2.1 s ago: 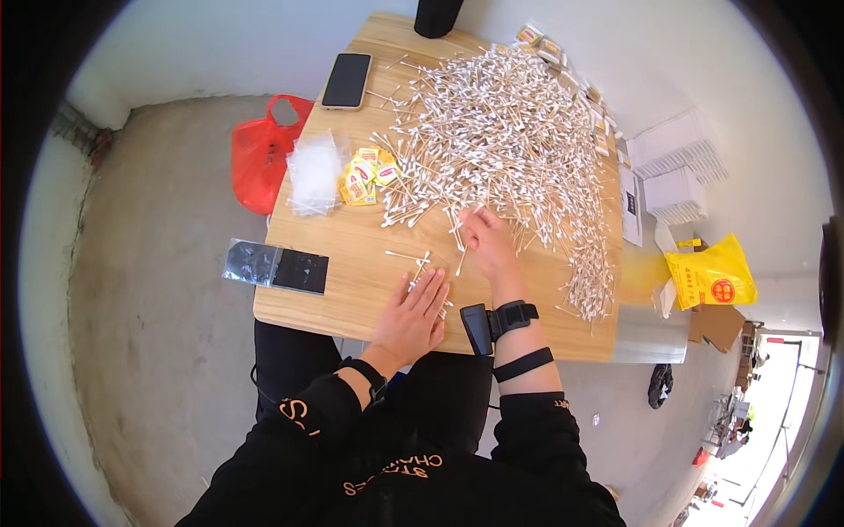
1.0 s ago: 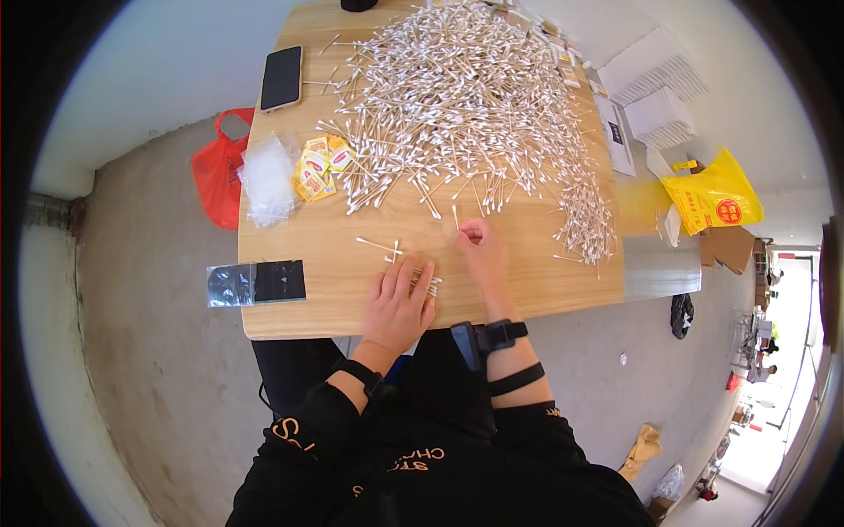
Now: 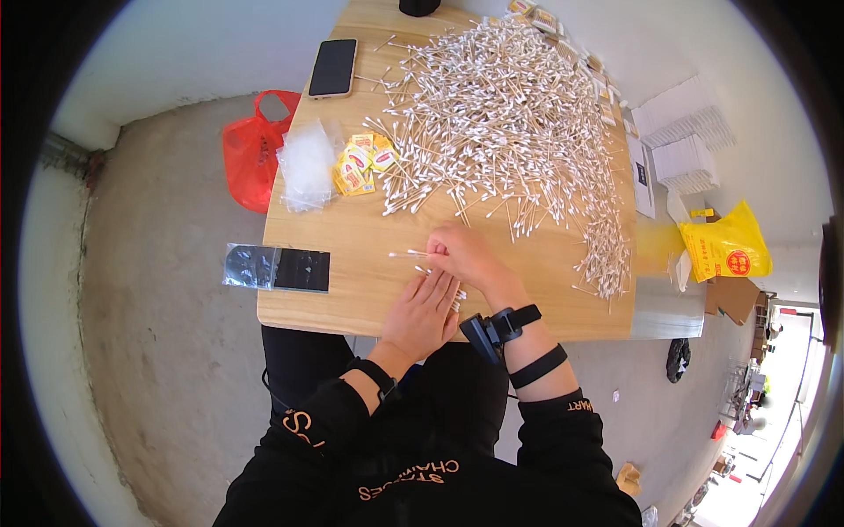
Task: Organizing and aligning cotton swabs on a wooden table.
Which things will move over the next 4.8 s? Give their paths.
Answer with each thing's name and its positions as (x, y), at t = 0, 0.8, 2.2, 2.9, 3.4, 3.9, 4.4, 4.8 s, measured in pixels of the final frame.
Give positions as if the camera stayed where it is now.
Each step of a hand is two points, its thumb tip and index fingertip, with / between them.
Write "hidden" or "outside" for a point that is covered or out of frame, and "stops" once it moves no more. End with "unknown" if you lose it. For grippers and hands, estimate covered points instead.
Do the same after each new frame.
bunch of cotton swabs: (443, 289) (439, 286) (435, 289) (429, 296) (430, 278) (429, 278) (436, 297) (438, 287)
left hand: (457, 315)/(454, 279) (430, 324)/(407, 251) (451, 318)/(445, 253) (433, 338)/(421, 269) (430, 331)/(405, 247) (435, 336)/(414, 258) (449, 333)/(441, 269) (454, 317)/(441, 261)
right hand: (433, 259)/(433, 254) (454, 266)/(453, 257) (501, 285)/(491, 271) (453, 301)/(460, 289) (503, 290)/(494, 269) (494, 277)/(479, 257) (463, 236)/(468, 228) (453, 216)/(459, 205)

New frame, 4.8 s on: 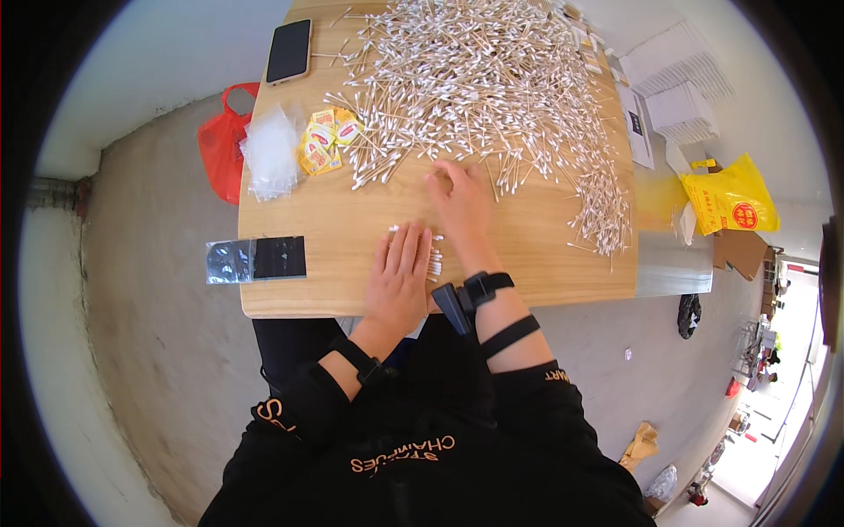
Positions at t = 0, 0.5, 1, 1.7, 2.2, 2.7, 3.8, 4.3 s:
single cotton swab: hidden hidden (473, 158) (459, 190) hidden hidden hidden hidden
right hand: (433, 181)/(439, 169) (465, 206)/(476, 196) (470, 173)/(477, 170) (468, 208)/(472, 204) (550, 240)/(560, 235) (480, 194)/(486, 190) (431, 223)/(436, 214) (446, 207)/(444, 194)

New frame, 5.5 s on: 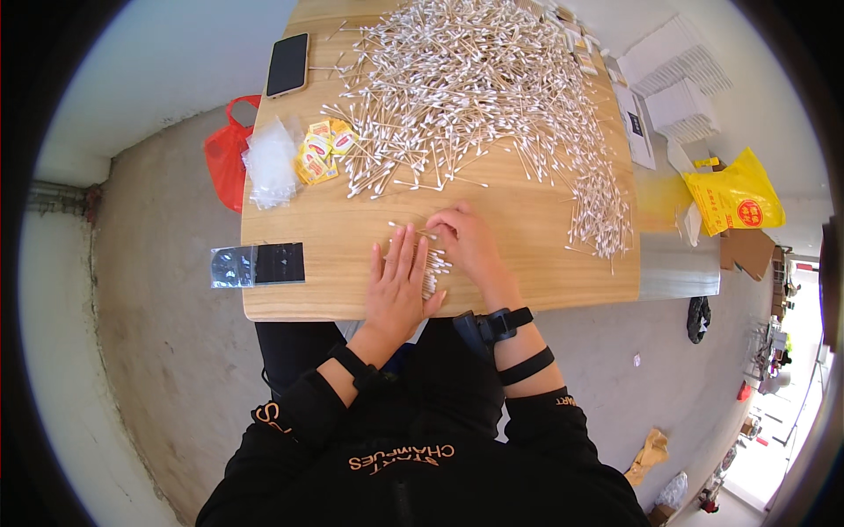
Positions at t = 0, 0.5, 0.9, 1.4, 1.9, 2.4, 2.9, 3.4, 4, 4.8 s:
right hand: (433, 232)/(429, 230) (445, 230)/(433, 210) (454, 225)/(466, 214) (472, 231)/(476, 225) (426, 222)/(429, 223) (449, 251)/(451, 246) (522, 256)/(527, 250) (473, 238)/(470, 217) (468, 232)/(456, 210) (449, 237)/(457, 220)

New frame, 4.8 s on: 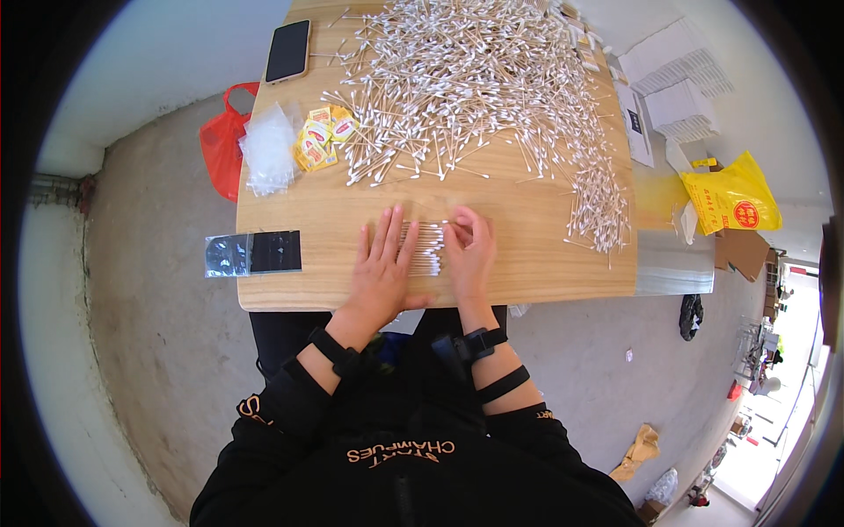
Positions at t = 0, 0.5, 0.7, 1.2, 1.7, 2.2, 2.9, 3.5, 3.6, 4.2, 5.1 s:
bunch of cotton swabs: (422, 248) (419, 246) (419, 246) (416, 244) (413, 243) (414, 241) (410, 240) (408, 241) (409, 241) (408, 237) (408, 262)
left hand: (426, 302)/(413, 220) (433, 300)/(410, 217) (441, 301)/(409, 218) (428, 309)/(405, 219) (428, 298)/(394, 211) (426, 291)/(385, 207) (408, 315)/(365, 241) (418, 331)/(396, 251) (417, 327)/(387, 248) (426, 310)/(399, 228) (426, 323)/(393, 239)
right hand: (450, 227)/(458, 210) (445, 218)/(445, 192) (480, 222)/(465, 198) (488, 229)/(471, 204) (466, 226)/(461, 203) (458, 206)/(452, 183) (467, 244)/(476, 227) (463, 252)/(466, 235) (466, 253)/(469, 234) (467, 243)/(471, 223) (471, 247)/(476, 226)

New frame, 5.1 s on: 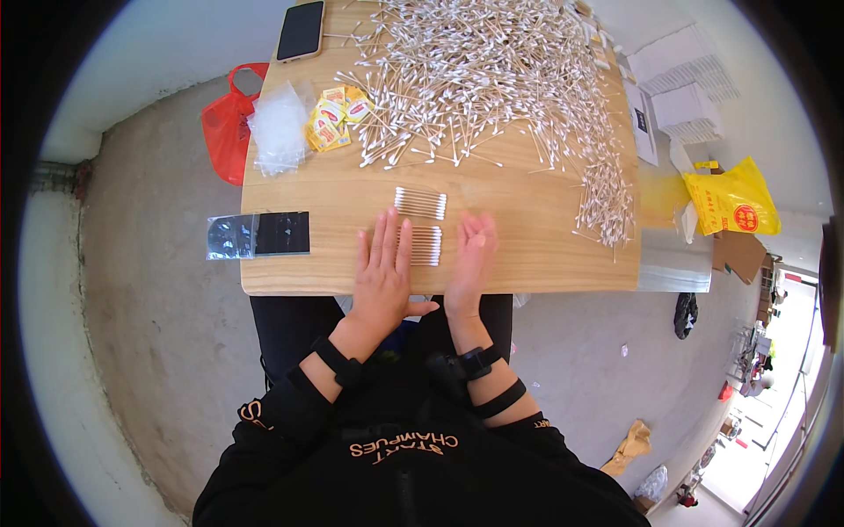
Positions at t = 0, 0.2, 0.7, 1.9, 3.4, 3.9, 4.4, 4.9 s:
bunch of cotton swabs: (418, 245) (423, 246) (382, 258) (279, 232) (255, 234) stops
small yellow label card: hidden hidden hidden hidden hidden (346, 126) (286, 214) (265, 233)
right hand: (483, 233)/(486, 212) (459, 241)/(468, 217) (398, 249)/(415, 217) (301, 197)/(293, 169) (255, 208)/(249, 180) (347, 139)/(365, 117) (306, 211)/(312, 199) (283, 233)/(292, 219)

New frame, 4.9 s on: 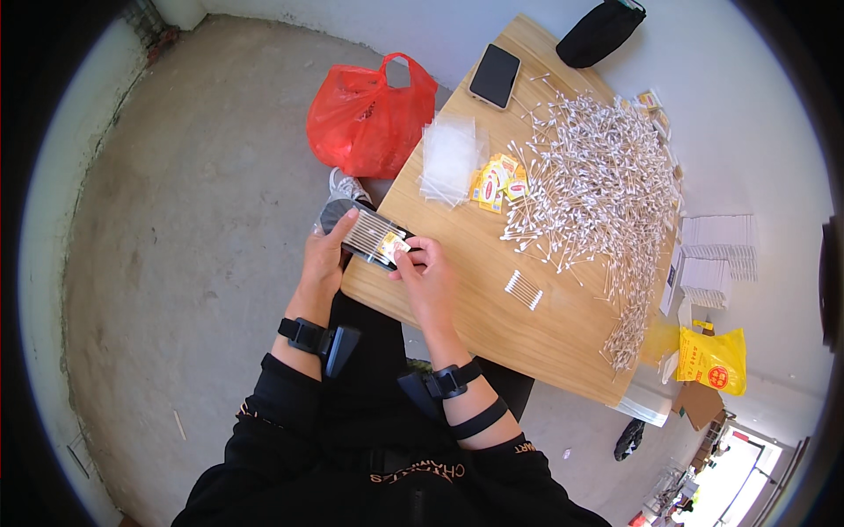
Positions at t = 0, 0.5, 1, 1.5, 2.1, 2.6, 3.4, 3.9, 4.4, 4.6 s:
small bunch of cotton swabs: (524, 290) (524, 290) (524, 290) (520, 290) (499, 319) stops
small yellow label card: (392, 246) (374, 241) stops
left hand: (353, 212)/(351, 206) (350, 212)/(351, 212) (297, 219)/(272, 216) (515, 311)/(530, 265) (487, 349)/(504, 297) (476, 357)/(512, 294) (477, 355)/(508, 293) (476, 356)/(510, 297) (479, 354)/(513, 298) (475, 362)/(511, 299)
right hand: (397, 252)/(407, 243) (373, 245)/(393, 233) (461, 254)/(465, 253) (560, 287)/(578, 280) (521, 266)/(532, 251) (529, 265)/(533, 259) (533, 307)/(535, 308) (523, 293)/(527, 288) (557, 276)/(560, 276) (523, 302)/(524, 298)

